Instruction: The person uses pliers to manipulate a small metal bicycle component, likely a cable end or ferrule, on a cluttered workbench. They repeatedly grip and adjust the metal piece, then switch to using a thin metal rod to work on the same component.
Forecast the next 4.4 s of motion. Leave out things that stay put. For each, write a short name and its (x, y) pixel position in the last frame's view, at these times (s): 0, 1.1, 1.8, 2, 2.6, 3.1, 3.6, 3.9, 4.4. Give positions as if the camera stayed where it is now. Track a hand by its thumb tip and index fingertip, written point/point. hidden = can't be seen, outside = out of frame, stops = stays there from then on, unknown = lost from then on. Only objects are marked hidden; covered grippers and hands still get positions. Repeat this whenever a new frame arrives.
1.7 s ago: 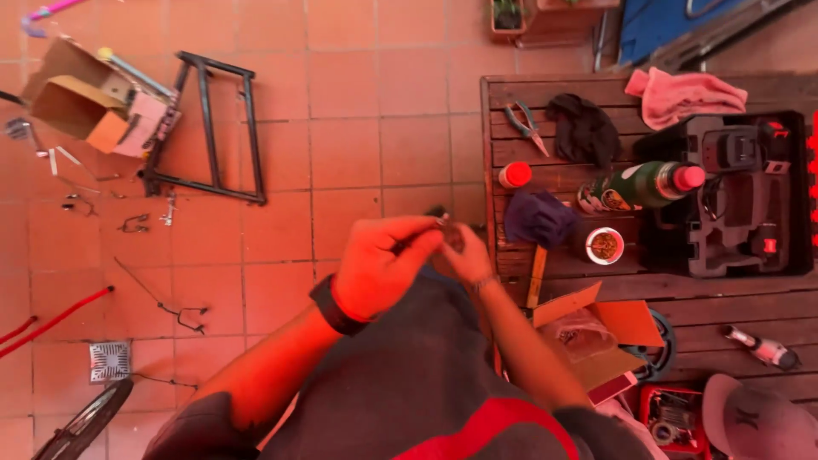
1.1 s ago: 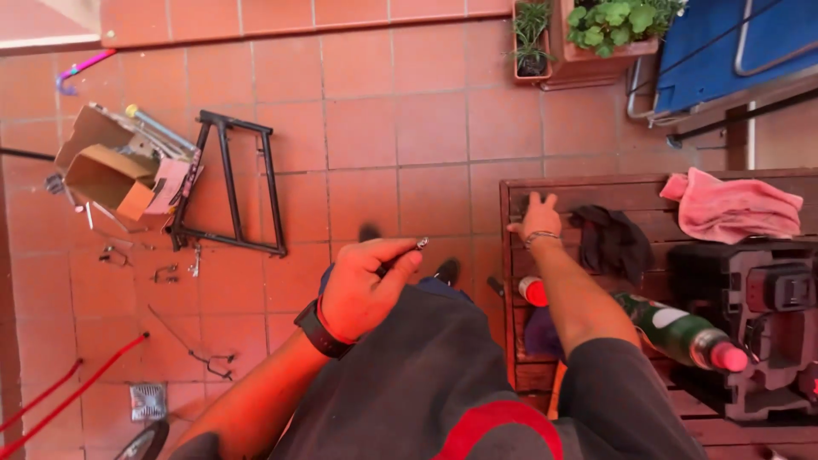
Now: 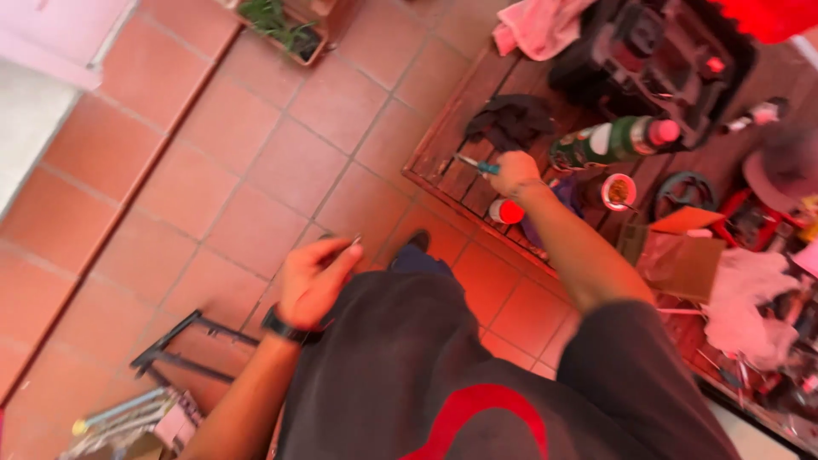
needle-nose pliers with teal handles: (483, 166) (480, 339) outside outside outside outside outside outside outside
thin metal rod with eyelet end: (355, 241) (483, 341) outside outside outside outside outside outside outside
left hand: (361, 247)/(361, 244) (477, 341)/(483, 338) outside outside outside outside outside outside outside
right hand: (489, 175)/(501, 176) (473, 326)/(469, 342) outside outside outside outside outside outside outside

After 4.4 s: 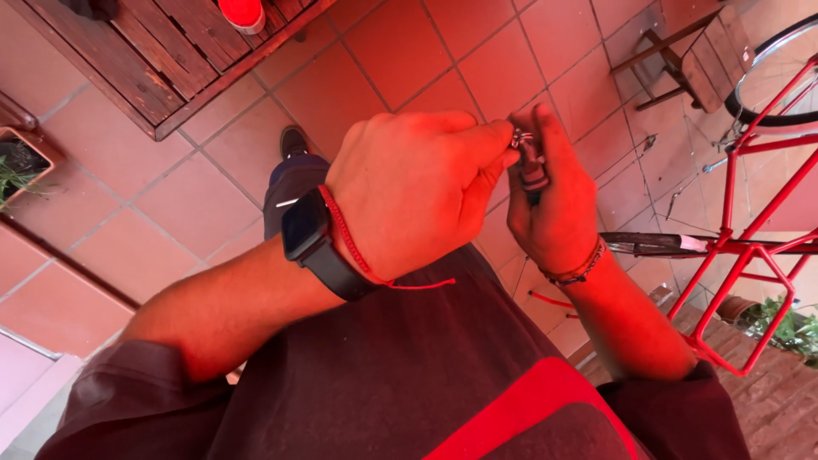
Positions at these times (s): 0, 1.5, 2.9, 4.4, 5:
needle-nose pliers with teal handles: (532, 167) (471, 201) (476, 216) (469, 219) (478, 196)
thin metal rod with eyelet end: (518, 138) (425, 173) (428, 188) (426, 202) (455, 223)
left hand: (491, 160)/(474, 173) (423, 182)/(412, 202) (437, 198)/(447, 183) (432, 217)/(403, 237) (454, 236)/(430, 251)
right hand: (520, 157)/(542, 113) (457, 211)/(454, 179) (475, 227)/(463, 203) (459, 230)/(454, 179) (468, 188)/(462, 171)

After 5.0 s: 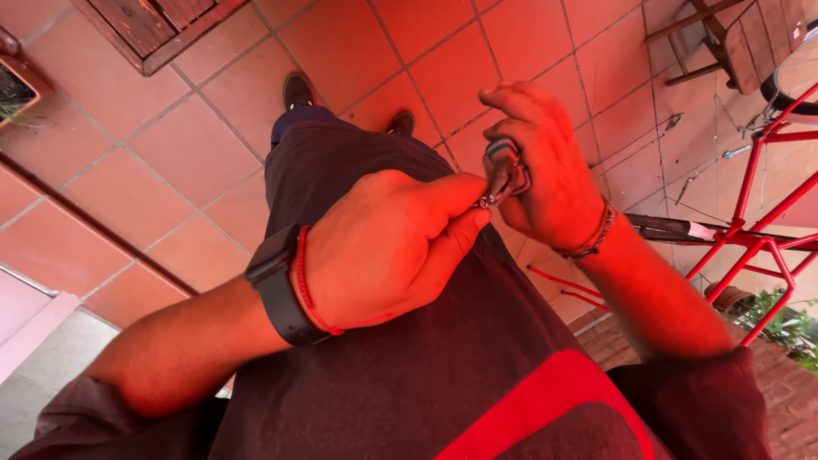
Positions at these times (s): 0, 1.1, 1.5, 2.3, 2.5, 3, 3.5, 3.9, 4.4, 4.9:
needle-nose pliers with teal handles: (506, 170) (465, 141) (460, 128) (478, 125) (482, 154) (507, 186) (503, 210) (496, 217) (505, 192) (560, 193)
thin metal rod with eyelet end: (484, 202) (422, 103) (420, 93) (436, 79) (444, 106) (482, 157) (486, 159) (470, 151) (484, 170) (520, 195)
left hand: (482, 216)/(452, 231) (417, 110)/(413, 146) (420, 101)/(425, 129) (435, 94)/(439, 113) (443, 117)/(443, 143) (477, 165)/(446, 190) (481, 171)/(442, 179) (467, 160)/(423, 168) (477, 179)/(458, 211) (511, 208)/(530, 226)
right hand: (497, 160)/(491, 140) (463, 169)/(462, 143) (465, 150)/(470, 120) (481, 154)/(485, 125) (493, 180)/(492, 147) (510, 194)/(508, 151) (503, 254)/(505, 210) (497, 272)/(478, 237) (495, 204)/(496, 160) (536, 206)/(540, 189)

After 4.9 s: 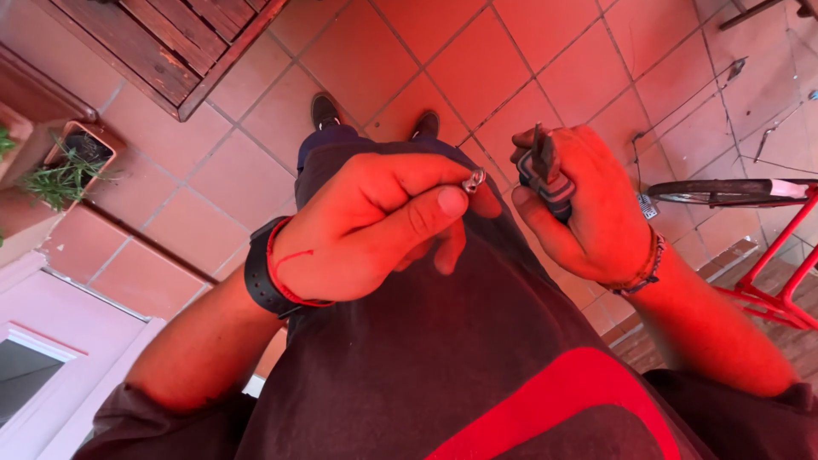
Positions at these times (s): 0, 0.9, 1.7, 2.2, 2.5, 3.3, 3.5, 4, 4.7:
needle-nose pliers with teal handles: (546, 172) (537, 201) (519, 200) (514, 208) (508, 208) (499, 201) (506, 202) (489, 167) (452, 164)
thin metal rod with eyelet end: (472, 183) (452, 188) (457, 191) (436, 199) (427, 189) (438, 192) (445, 190) (438, 150) (431, 156)
left hand: (457, 197)/(493, 211) (435, 187)/(462, 240) (445, 194)/(493, 226) (424, 204)/(442, 258) (415, 197)/(424, 255) (431, 186)/(446, 249) (437, 182)/(453, 242) (451, 194)/(451, 194) (444, 168)/(425, 166)
right hand: (522, 190)/(525, 172) (539, 212)/(519, 158) (513, 217)/(486, 155) (519, 227)/(478, 159) (514, 227)/(461, 159) (516, 234)/(453, 150) (518, 243)/(458, 154) (482, 199)/(464, 168) (455, 192)/(458, 157)

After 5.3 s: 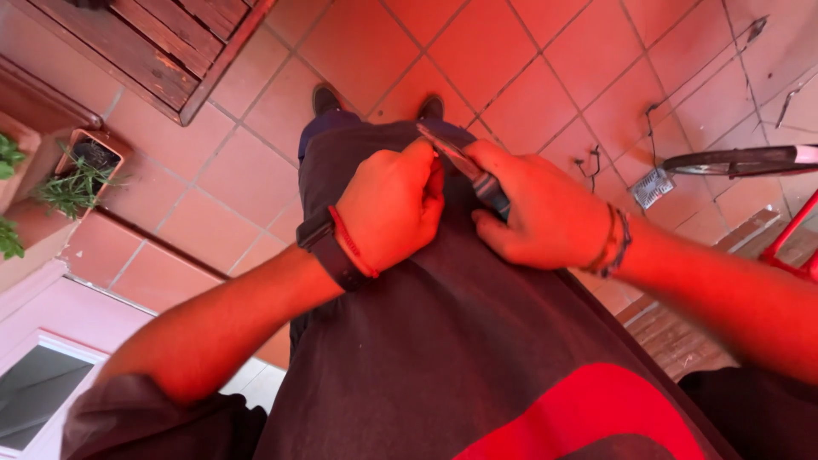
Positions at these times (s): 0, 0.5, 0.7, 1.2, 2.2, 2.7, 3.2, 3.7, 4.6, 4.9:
needle-nose pliers with teal handles: (477, 176) (532, 172) (530, 165) (547, 158) (523, 179) (503, 166) (506, 185) (535, 189) (526, 213) (529, 210)
thin metal rod with eyelet end: (436, 152) (455, 161) (457, 157) (430, 186) (430, 202) (417, 181) (427, 174) (457, 190) (447, 179) (448, 182)
left hand: (435, 188)/(429, 182) (461, 198)/(438, 201) (480, 213)/(444, 207) (446, 269)/(405, 224) (456, 268)/(398, 239) (449, 240)/(395, 216) (461, 229)/(411, 221) (453, 210)/(468, 191) (445, 195)/(460, 154) (443, 197)/(458, 156)
right hand: (469, 210)/(473, 179) (518, 201)/(514, 156) (517, 199)/(507, 136) (580, 147)/(535, 114) (573, 147)/(528, 131) (565, 160)/(515, 136) (494, 196)/(483, 160) (517, 202)/(508, 162) (518, 245)/(499, 203) (521, 243)/(501, 205)

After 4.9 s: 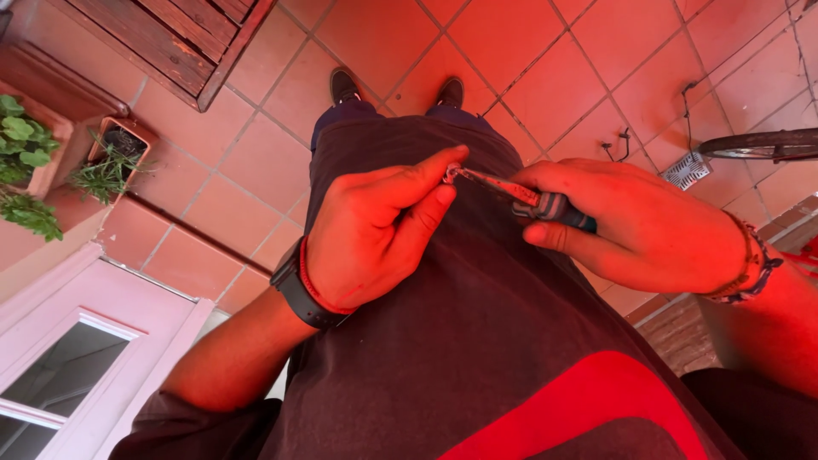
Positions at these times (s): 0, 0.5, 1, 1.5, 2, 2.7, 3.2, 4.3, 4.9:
needle-nose pliers with teal handles: (539, 202) (533, 198) (520, 197) (499, 186) (507, 181) (497, 194) (486, 175) outside outside
thin metal rod with eyelet end: (451, 174) (452, 165) (443, 157) (439, 151) (439, 149) (438, 161) (427, 137) outside outside
left hand: (446, 189)/(462, 147) (449, 182)/(465, 138) (439, 173)/(453, 141) (440, 165)/(467, 152) (432, 162)/(444, 113) (432, 171)/(458, 143) (423, 152)/(446, 126) outside outside
right hand: (530, 237)/(511, 196) (521, 231)/(514, 198) (506, 222)/(505, 184) (485, 209)/(489, 170) (484, 206)/(497, 192) (481, 220)/(492, 190) (470, 202)/(484, 177) outside outside

